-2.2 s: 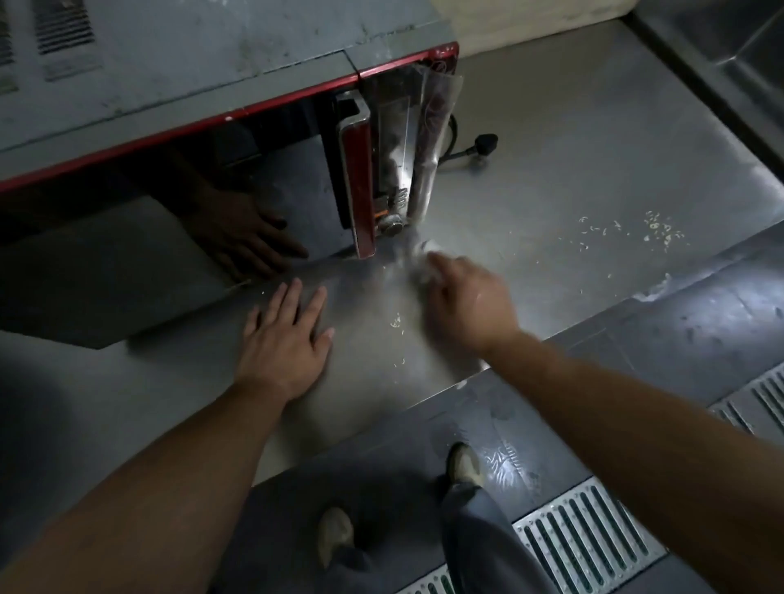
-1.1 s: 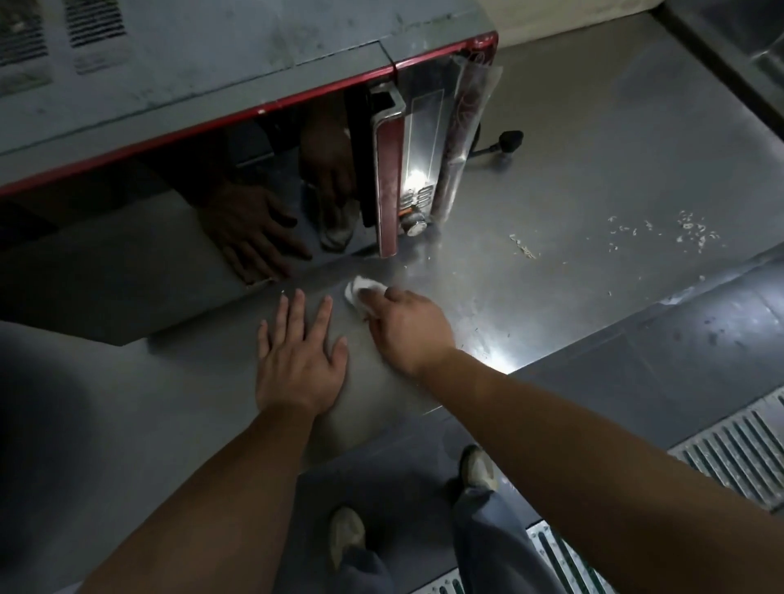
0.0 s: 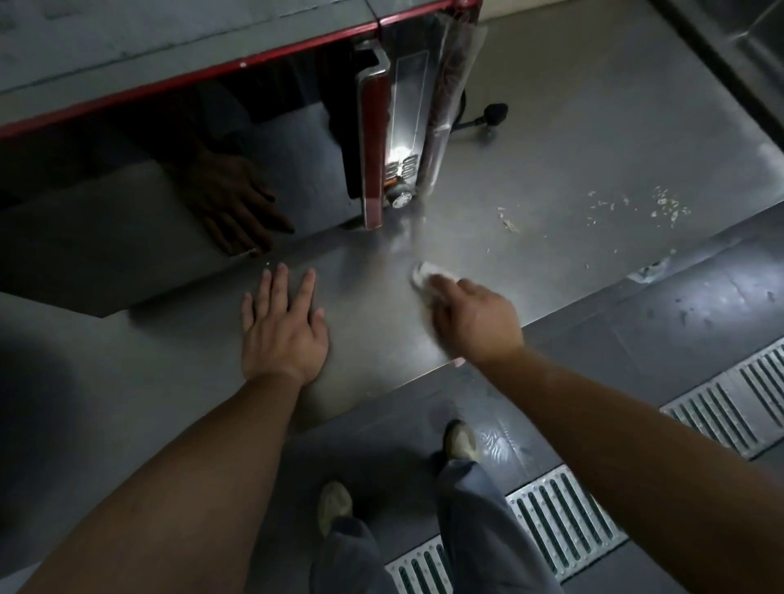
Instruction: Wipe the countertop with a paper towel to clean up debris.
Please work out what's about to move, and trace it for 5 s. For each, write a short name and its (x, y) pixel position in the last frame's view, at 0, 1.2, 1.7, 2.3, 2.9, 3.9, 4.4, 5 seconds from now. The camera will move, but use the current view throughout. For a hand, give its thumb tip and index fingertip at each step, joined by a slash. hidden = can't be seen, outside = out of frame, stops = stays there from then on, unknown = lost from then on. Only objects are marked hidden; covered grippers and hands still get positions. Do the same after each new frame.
crumpled white paper towel: (430, 278) (512, 204) (507, 184) (517, 196) (517, 239) (561, 198) (645, 158) (630, 152)
pile of yellowish crumbs: (666, 206) (666, 206) (666, 206) (666, 206) (666, 206) (666, 206) (679, 165) (675, 192)
left hand: (315, 308)/(303, 269) (461, 263)/(436, 228) (459, 272)/(433, 235) (461, 273)/(433, 236) (463, 272)/(435, 233) (474, 251)/(446, 235) (581, 207)/(552, 180) (575, 213)/(551, 181)
right hand: (440, 308)/(437, 283) (523, 221)/(516, 199) (515, 203)/(510, 182) (528, 211)/(522, 195) (525, 262)/(522, 240) (570, 216)/(559, 192) (653, 173)/(646, 156) (645, 154)/(633, 148)

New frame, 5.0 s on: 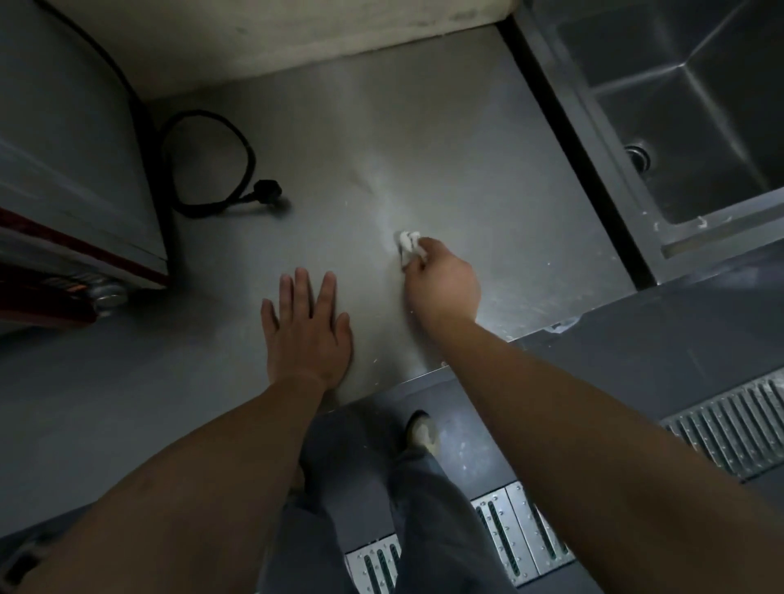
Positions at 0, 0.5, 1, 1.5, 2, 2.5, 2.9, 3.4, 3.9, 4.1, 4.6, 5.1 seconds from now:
crumpled white paper towel: (409, 246) (468, 215) (463, 252) (550, 216) (463, 254) (453, 230) (441, 279) (506, 285) (424, 301) (397, 307) (441, 245) (413, 277)
pile of yellowish crumbs: (455, 296) (454, 319) (454, 319) (454, 319) (454, 319) (454, 319) (454, 319) (454, 319) (415, 319) (407, 323) (387, 333) (387, 333)
left hand: (341, 312)/(323, 272) (340, 311)/(322, 271) (337, 313)/(323, 274) (338, 313)/(324, 273) (335, 311)/(322, 274) (332, 310)/(320, 274) (332, 311)/(320, 276) (337, 312)/(323, 273) (301, 338)/(295, 294) stops
right hand: (418, 253)/(420, 239) (477, 229)/(481, 219) (476, 261)/(475, 244) (563, 229)/(571, 232) (479, 265)/(473, 247) (465, 247)/(462, 228) (465, 291)/(450, 271) (507, 302)/(513, 293) (430, 328)/(433, 309) (407, 333)/(408, 306) (449, 253)/(452, 244) (423, 289)/(418, 281)

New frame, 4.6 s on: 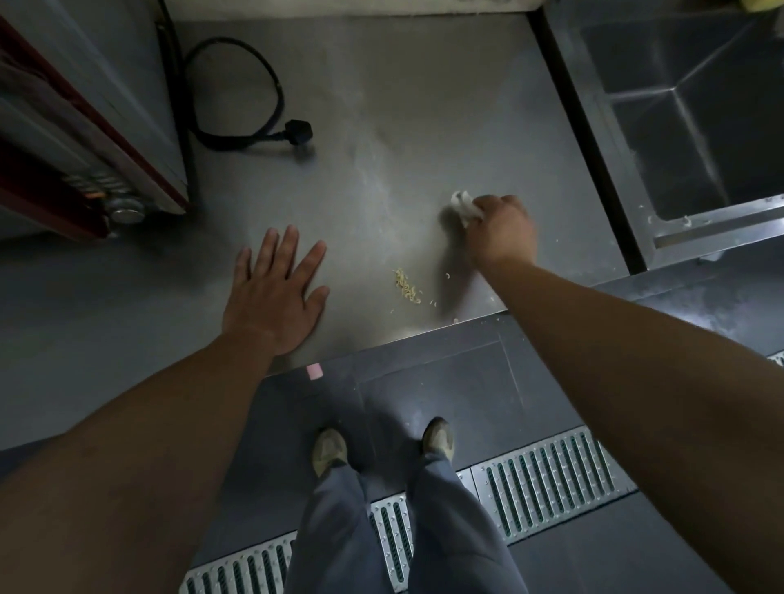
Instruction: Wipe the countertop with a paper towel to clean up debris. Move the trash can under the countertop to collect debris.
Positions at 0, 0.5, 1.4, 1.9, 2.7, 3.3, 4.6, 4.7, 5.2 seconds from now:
crumpled white paper towel: (466, 207) (439, 232) (466, 290) (506, 309) (616, 475) outside outside outside outside
left hand: (323, 280)/(315, 237) (323, 281)/(315, 239) (323, 286)/(318, 242) (347, 284)/(332, 275) (473, 423)/(467, 394) (759, 540)/(736, 495) outside outside outside
right hand: (474, 214)/(475, 209) (449, 244)/(442, 238) (468, 290)/(467, 303) (522, 314)/(541, 328) (613, 465)/(641, 498) outside outside outside outside

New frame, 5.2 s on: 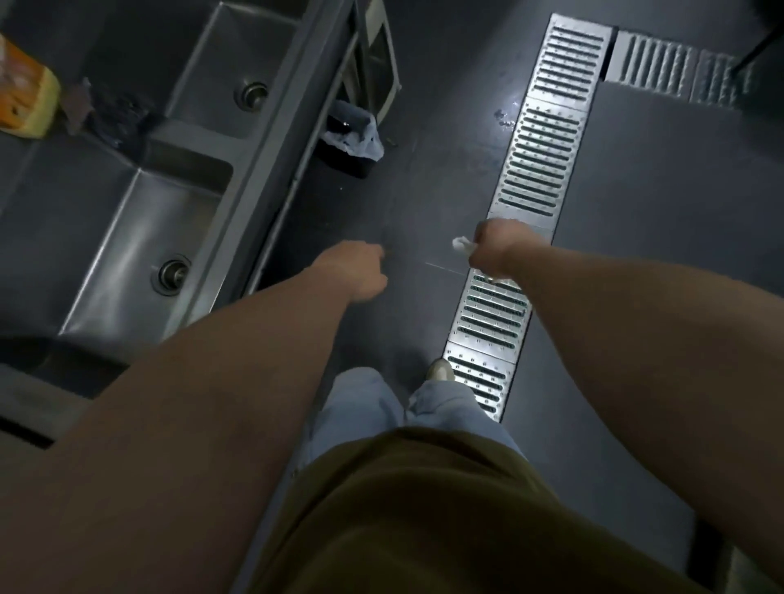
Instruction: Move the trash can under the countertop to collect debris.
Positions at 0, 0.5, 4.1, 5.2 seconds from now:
crumpled white paper towel: (464, 247) (454, 137) (416, 162) (410, 166)
small trash can with white liner: (352, 137) (352, 137) (359, 156) (362, 157)
left hand: (380, 274)/(376, 254) (382, 167)/(375, 166) (343, 163)/(333, 152) (350, 164)/(339, 145)
right hand: (461, 243)/(484, 250) (456, 134)/(473, 141) (423, 163)/(419, 158) (417, 167)/(414, 162)

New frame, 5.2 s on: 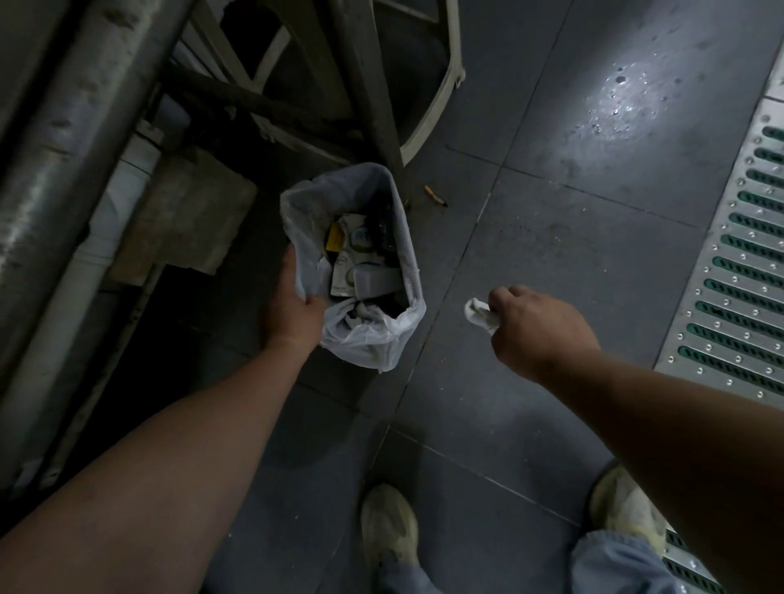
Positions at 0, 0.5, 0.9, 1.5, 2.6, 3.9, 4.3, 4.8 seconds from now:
crumpled white paper towel: (480, 315) (470, 307) (481, 318) (499, 306) hidden hidden hidden hidden
small trash can with white liner: (354, 266) (361, 268) (358, 274) (382, 312) hidden hidden hidden hidden
left hand: (317, 291)/(290, 242) (321, 293)/(289, 249) (328, 306)/(292, 259) (333, 323)/(318, 268) unknown
right hand: (500, 324)/(492, 304) (491, 314)/(480, 293) (500, 327)/(489, 302) (526, 318)/(515, 296) unknown

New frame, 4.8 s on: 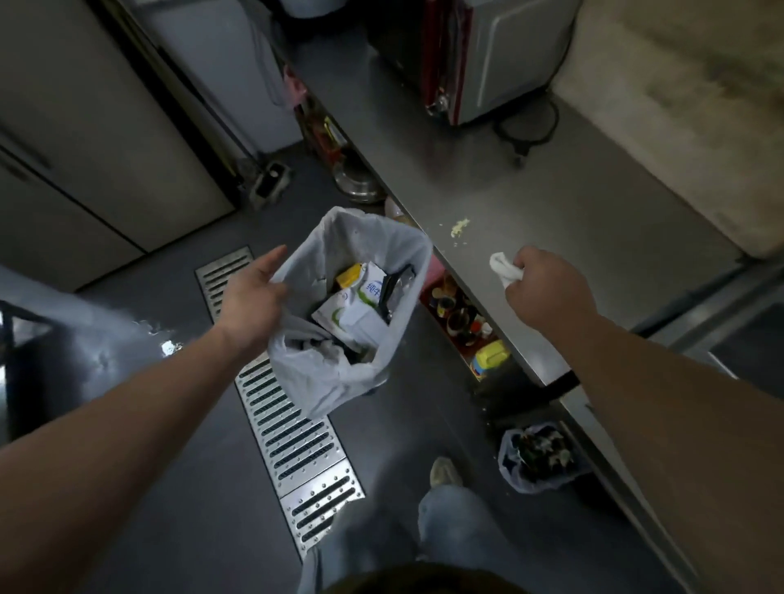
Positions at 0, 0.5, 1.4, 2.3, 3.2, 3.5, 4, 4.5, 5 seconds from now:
crumpled white paper towel: (505, 268) (503, 216) (503, 210) (493, 190) (454, 207) (417, 231) (463, 199) (423, 237) (462, 229)
small trash can with white liner: (349, 310) (348, 252) (347, 228) (406, 268) (413, 268) (410, 267) (415, 267) (413, 266) (423, 273)
left hand: (295, 294)/(288, 251) (317, 236)/(327, 210) (316, 216)/(327, 196) (382, 271)/(383, 257) (392, 273)/(389, 253) (399, 271)/(396, 250) (393, 272)/(394, 249) (392, 267)/(395, 246) (400, 274)/(404, 252)
right hand: (511, 282)/(521, 277) (515, 233)/(516, 224) (512, 221)/(513, 213) (499, 197)/(502, 192) (458, 217)/(460, 208) (422, 242)/(421, 236) (474, 201)/(472, 194) (433, 244)/(429, 236) (468, 240)/(469, 228)

